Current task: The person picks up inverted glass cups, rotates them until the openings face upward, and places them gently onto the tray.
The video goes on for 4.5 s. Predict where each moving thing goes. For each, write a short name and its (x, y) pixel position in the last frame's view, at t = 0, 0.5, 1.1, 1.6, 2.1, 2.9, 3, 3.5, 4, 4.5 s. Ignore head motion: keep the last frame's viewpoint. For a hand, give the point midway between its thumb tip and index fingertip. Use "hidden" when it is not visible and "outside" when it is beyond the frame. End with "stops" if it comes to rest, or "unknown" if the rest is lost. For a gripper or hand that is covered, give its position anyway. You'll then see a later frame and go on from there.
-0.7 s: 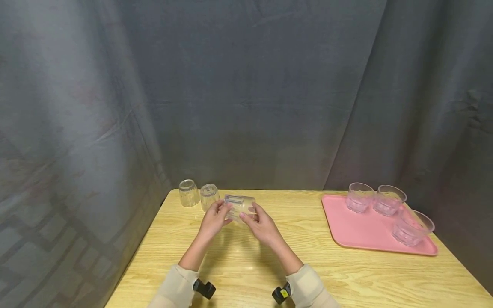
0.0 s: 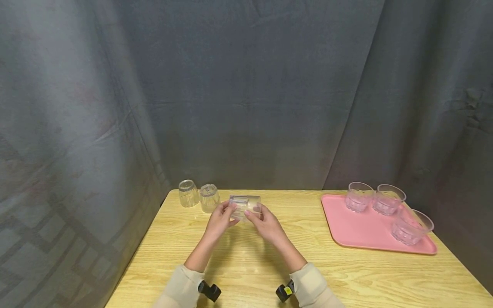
clear glass cup: (245, 208) (252, 208) (262, 208) (270, 207) (277, 206) (289, 206) (290, 206) (296, 206) (305, 208) (312, 209)
left hand: (236, 204) (244, 206) (254, 207) (263, 207) (271, 207) (283, 206) (284, 206) (290, 207) (298, 209) (306, 210)
right hand: (252, 209) (259, 209) (270, 207) (279, 206) (286, 206) (299, 205) (301, 205) (307, 206) (315, 208) (323, 208)

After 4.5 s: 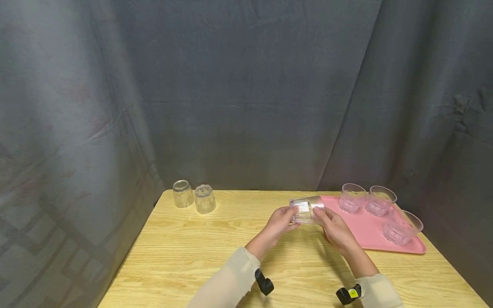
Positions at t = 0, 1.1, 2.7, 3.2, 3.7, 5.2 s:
clear glass cup: (307, 210) (321, 210) (344, 211) hidden hidden (373, 217)
left hand: (301, 211) (316, 211) (337, 214) (332, 215) (329, 223) (330, 232)
right hand: (318, 209) (335, 210) (362, 211) unknown

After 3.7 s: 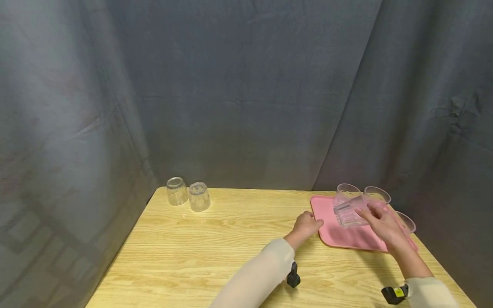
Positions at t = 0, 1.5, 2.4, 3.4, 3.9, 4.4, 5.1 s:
left hand: (323, 222) (324, 232) stops

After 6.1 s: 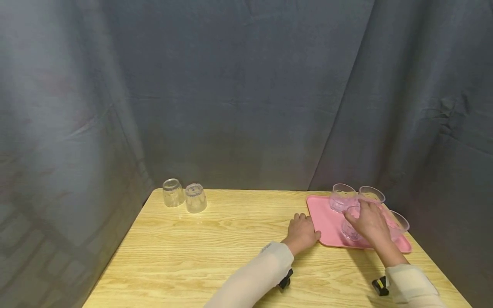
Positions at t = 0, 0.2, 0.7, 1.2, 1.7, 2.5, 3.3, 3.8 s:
left hand: (319, 231) (316, 229) (301, 223) (285, 214) (275, 211) (257, 208) (240, 204) unknown
right hand: (359, 209) (354, 207) (340, 207) (330, 209) (326, 211) (319, 211) (307, 210) unknown

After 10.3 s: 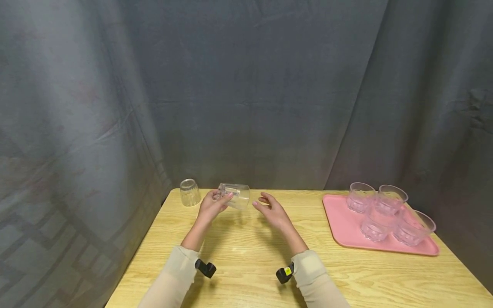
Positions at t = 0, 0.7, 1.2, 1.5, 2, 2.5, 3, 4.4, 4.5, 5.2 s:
clear glass cup: hidden (239, 195) (241, 196) (242, 197) (245, 198) (250, 197) (256, 197) (275, 198) (276, 198) (285, 198)

